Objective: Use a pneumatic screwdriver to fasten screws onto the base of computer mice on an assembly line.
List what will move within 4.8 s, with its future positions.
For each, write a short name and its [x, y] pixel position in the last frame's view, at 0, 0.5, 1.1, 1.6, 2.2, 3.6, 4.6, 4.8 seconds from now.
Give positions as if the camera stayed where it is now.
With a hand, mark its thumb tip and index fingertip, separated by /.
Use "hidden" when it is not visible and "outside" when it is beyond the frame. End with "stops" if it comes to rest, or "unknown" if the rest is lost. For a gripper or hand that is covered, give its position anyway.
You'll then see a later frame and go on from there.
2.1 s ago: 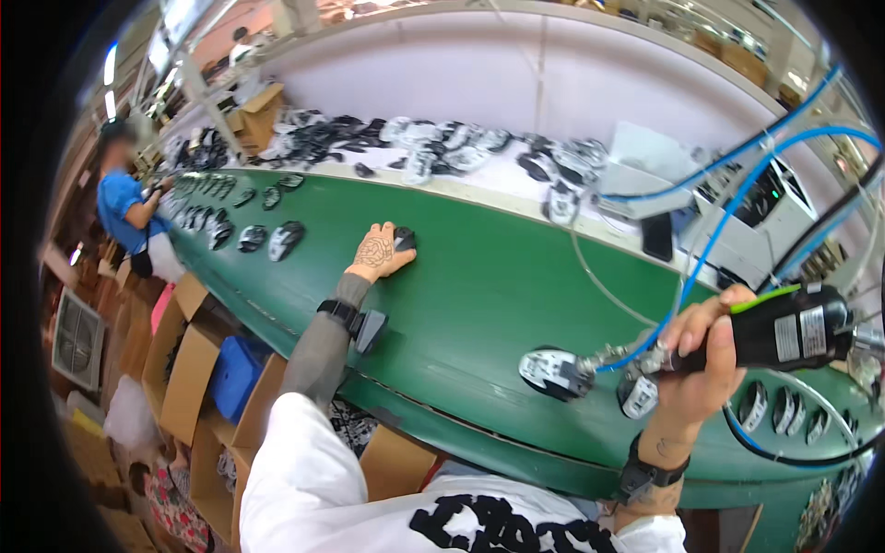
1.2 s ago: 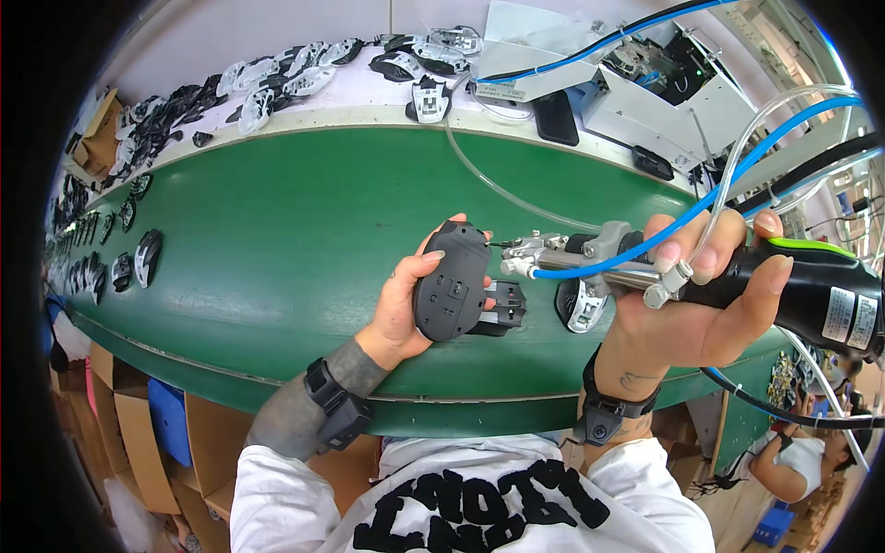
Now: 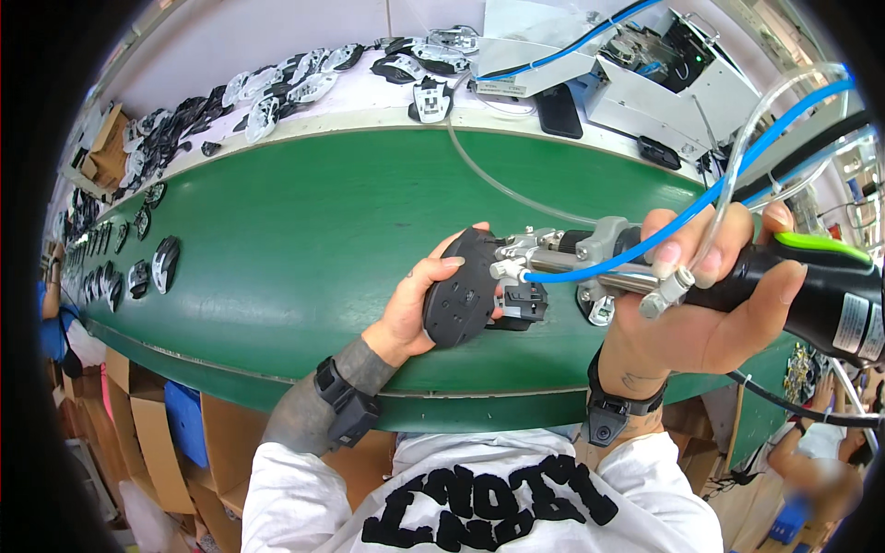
black pneumatic screwdriver: [722, 276] [667, 298] [654, 304] [667, 313] [628, 332] [699, 218] [692, 281] [692, 277]
black and white computer mouse: [462, 288] [419, 249] [423, 251] [436, 250] [442, 259] [441, 234] [440, 243] [442, 246]
left hand: [451, 252]/[483, 227] [401, 218]/[429, 190] [404, 220]/[433, 188] [422, 224]/[442, 201] [449, 237]/[459, 204] [464, 247]/[447, 205] [448, 286]/[450, 225] [450, 288]/[446, 225]
right hand: [803, 286]/[772, 202] [790, 321]/[746, 222] [783, 337]/[745, 242] [818, 362]/[747, 330] [765, 391]/[737, 272] [634, 256]/[688, 222] [560, 310]/[571, 301] [555, 314]/[616, 294]

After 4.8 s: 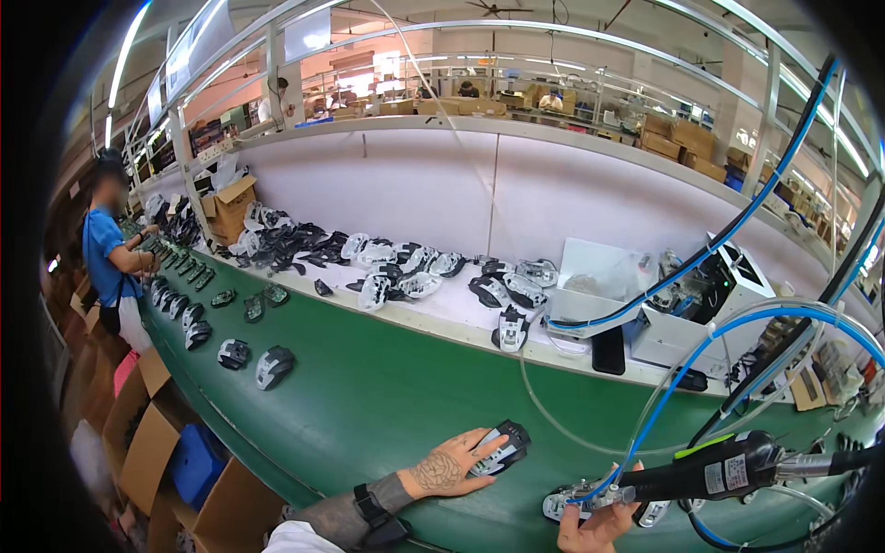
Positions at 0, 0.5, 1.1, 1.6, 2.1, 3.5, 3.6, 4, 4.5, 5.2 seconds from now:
black and white computer mouse: [498, 449] [500, 459] [503, 463] [504, 460] [510, 462] [528, 471] stops
left hand: [494, 480]/[503, 435] [490, 473]/[500, 432] [489, 475]/[499, 446] [488, 476]/[496, 452] [490, 479]/[501, 455] [494, 486]/[516, 459] unknown
right hand: [570, 507]/[615, 493] [575, 506]/[614, 492] [567, 511]/[608, 501] [565, 512]/[607, 502] [565, 513]/[604, 503] [563, 513]/[602, 506] stops

